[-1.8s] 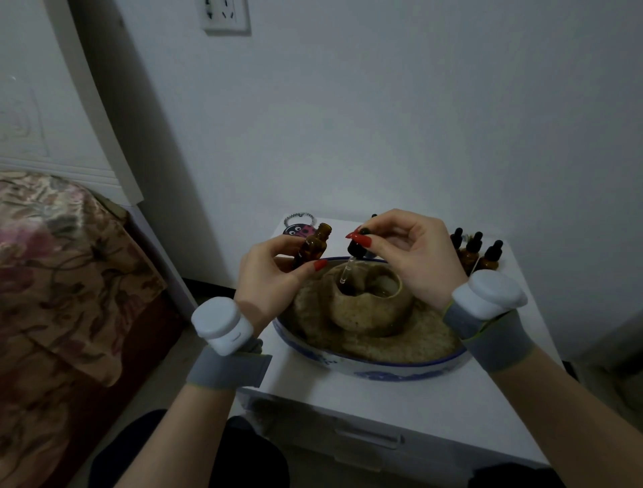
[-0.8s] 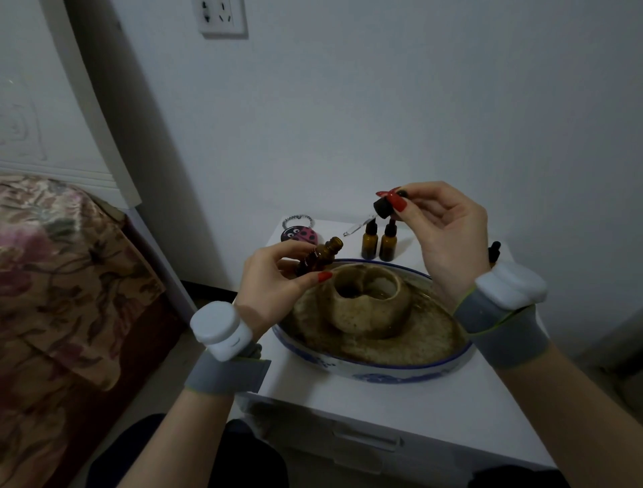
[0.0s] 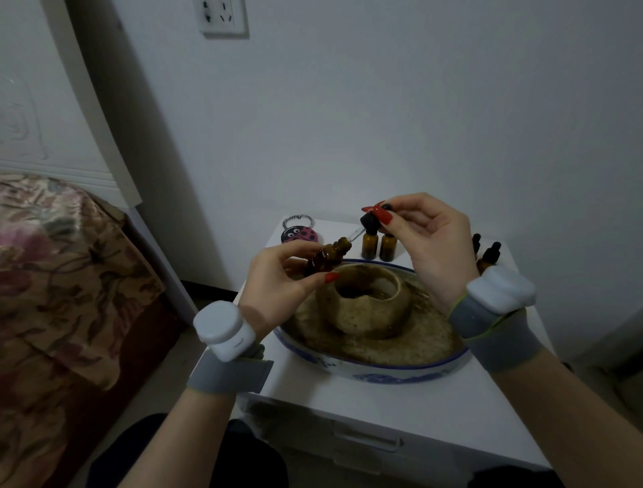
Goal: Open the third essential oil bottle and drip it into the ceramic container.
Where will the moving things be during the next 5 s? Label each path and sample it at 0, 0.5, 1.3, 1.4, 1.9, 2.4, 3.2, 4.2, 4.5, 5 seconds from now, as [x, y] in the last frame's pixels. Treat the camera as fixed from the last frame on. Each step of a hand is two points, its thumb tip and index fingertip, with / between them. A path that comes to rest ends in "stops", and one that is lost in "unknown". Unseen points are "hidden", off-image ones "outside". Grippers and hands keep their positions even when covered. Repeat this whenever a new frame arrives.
amber glass bottle: [329, 258] [335, 256] [337, 259] [336, 259] [338, 262] [345, 268] [343, 267] [345, 266] [342, 262] [349, 257]
black dropper cap with glass pipette: [371, 221] [364, 231] [358, 240] [358, 240] [363, 244] [370, 258] [371, 257] [370, 257] [368, 248] [375, 242]
left hand: [334, 274]/[330, 247] [342, 273]/[338, 245] [344, 274]/[343, 246] [344, 273]/[343, 246] [344, 277]/[346, 246] [351, 284]/[353, 256] [347, 283]/[350, 252] [350, 283]/[351, 255] [347, 280]/[346, 250] [355, 273]/[353, 247]
right hand: [381, 215]/[380, 205] [371, 224]/[371, 216] [363, 234]/[365, 223] [361, 236]/[364, 220] [361, 246]/[361, 240] [357, 238]/[380, 273] [362, 246]/[369, 258] [363, 241]/[373, 265] [368, 248]/[361, 239] [370, 240]/[368, 236]

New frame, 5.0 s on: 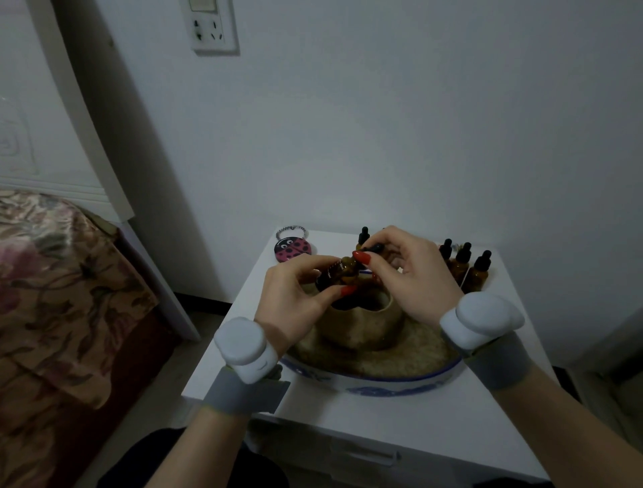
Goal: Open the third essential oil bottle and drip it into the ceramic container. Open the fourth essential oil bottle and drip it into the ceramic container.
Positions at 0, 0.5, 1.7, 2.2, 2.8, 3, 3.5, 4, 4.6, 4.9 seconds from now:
amber glass bottle: [338, 272] [363, 262] [422, 239] [413, 257] [405, 261] [404, 263] [406, 267] [406, 267] hidden hidden
black dropper cap with glass pipette: [366, 254] [380, 243] [420, 221] [414, 239] [406, 243] [401, 244] [405, 244] hidden hidden hidden
left hand: [347, 285]/[344, 259] [375, 272]/[374, 249] [426, 241]/[421, 232] [418, 258]/[412, 240] [413, 264]/[398, 245] [409, 265]/[387, 244] [427, 258]/[416, 216] [451, 276]/[442, 223] [442, 261]/[438, 235] [448, 252]/[448, 222]
right hand: [361, 252]/[359, 247] [371, 244]/[370, 239] [440, 257]/[431, 266] [443, 261]/[437, 267] [441, 262]/[436, 265] [441, 261]/[436, 265] [462, 258]/[456, 264] [483, 250]/[477, 248] [494, 248]/[487, 245] [498, 245]/[490, 245]

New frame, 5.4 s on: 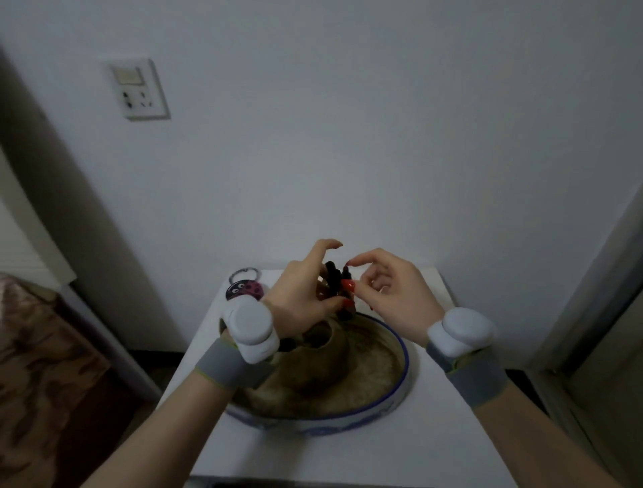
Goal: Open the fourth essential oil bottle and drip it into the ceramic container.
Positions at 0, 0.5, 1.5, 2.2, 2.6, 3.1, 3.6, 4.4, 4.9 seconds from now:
amber glass bottle: [339, 299] [291, 313] [285, 326] [269, 332] [267, 335] [267, 335] [268, 328] stops
black dropper cap with glass pipette: [333, 274] [285, 290] [290, 304] [281, 316] [284, 318] [285, 316] [279, 307] [288, 299] [284, 309]
left hand: [348, 298]/[343, 242] [303, 315]/[294, 262] [304, 331]/[302, 306] [284, 337]/[291, 317] [283, 339]/[288, 318] [285, 339]/[289, 317] [284, 333]/[286, 311] stops
right hand: [347, 279]/[347, 263] [288, 306]/[292, 295] [283, 296]/[296, 300] [286, 315]/[280, 299] [295, 318]/[284, 309] [288, 311]/[287, 306] [289, 300]/[292, 292] [304, 285]/[297, 279] [299, 297]/[297, 288]

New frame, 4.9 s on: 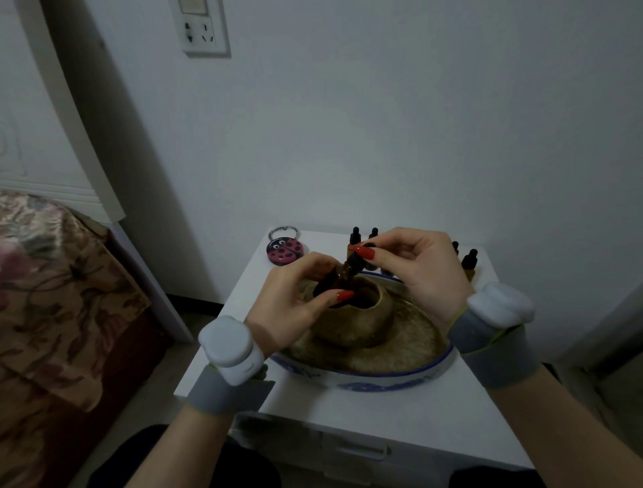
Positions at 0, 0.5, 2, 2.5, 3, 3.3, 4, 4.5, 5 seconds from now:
amber glass bottle: [336, 279] [336, 278] [310, 267] [307, 266] [305, 266] [304, 265] [303, 265] [301, 264] [298, 261]
black dropper cap with glass pipette: [358, 260] [357, 257] [379, 255] [374, 258] [368, 255] [363, 259] [359, 260] [356, 261] [345, 261]
left hand: [345, 289]/[344, 265] [345, 289]/[343, 265] [320, 278]/[312, 255] [318, 276]/[311, 254] [316, 276]/[309, 255] [315, 276]/[307, 255] [314, 274]/[306, 254] [312, 275]/[305, 253] [310, 272]/[301, 250]
right hand: [364, 252]/[361, 244] [364, 250]/[358, 240] [382, 245]/[378, 240] [378, 247]/[374, 241] [373, 246]/[369, 239] [366, 250]/[361, 243] [365, 251]/[359, 243] [362, 252]/[358, 244] [349, 252]/[347, 244]

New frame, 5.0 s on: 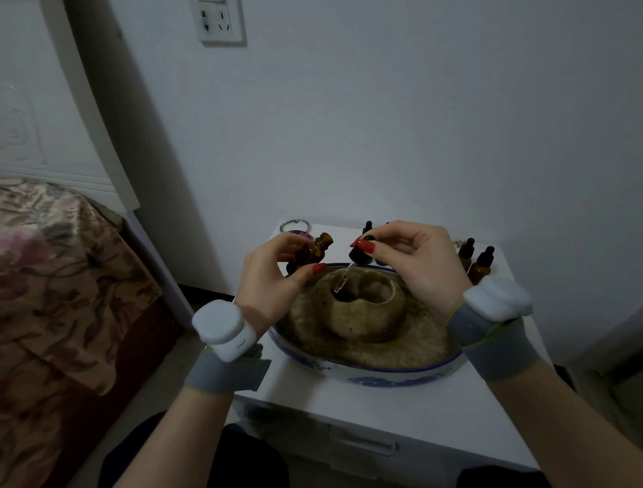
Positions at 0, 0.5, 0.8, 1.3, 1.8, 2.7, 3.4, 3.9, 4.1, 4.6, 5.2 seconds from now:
black dropper cap with glass pipette: [360, 255] [353, 254] [351, 254] [350, 252] [343, 247] [343, 248] [345, 246] [346, 246] [348, 245] [350, 241] [354, 243]
left hand: [322, 264]/[314, 243] [320, 260]/[311, 240] [320, 259]/[309, 239] [318, 260]/[306, 239] [314, 259]/[300, 240] stops
right hand: [363, 245]/[362, 237] [357, 246]/[354, 239] [354, 245]/[352, 238] [354, 244]/[352, 237] [347, 240]/[346, 233] [347, 240]/[346, 233] [349, 238]/[347, 230] [352, 237]/[349, 228] [353, 236]/[349, 228] [358, 235]/[354, 226] [361, 237]/[358, 228]

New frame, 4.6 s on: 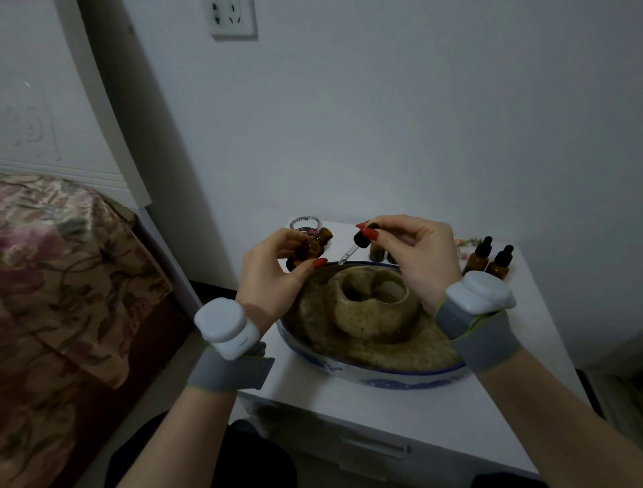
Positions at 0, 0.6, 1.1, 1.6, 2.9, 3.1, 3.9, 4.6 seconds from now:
amber glass bottle: [311, 249] [312, 250] [315, 250] [331, 256] [357, 261] stops
black dropper cap with glass pipette: [363, 238] [367, 240] [372, 237] [401, 208] [379, 246] [378, 249] [387, 257] [385, 257]
left hand: [323, 259]/[310, 239] [325, 258]/[312, 239] [327, 260]/[314, 240] [342, 267]/[331, 244] [365, 272]/[362, 247] [362, 273]/[362, 249] [363, 274]/[367, 246] [365, 275]/[368, 247]
right hand: [371, 232]/[367, 223] [374, 234]/[371, 225] [377, 229]/[375, 219] [413, 201]/[407, 190] [387, 236]/[380, 219] [388, 241]/[375, 229] [391, 237]/[396, 276] [384, 245]/[384, 262]

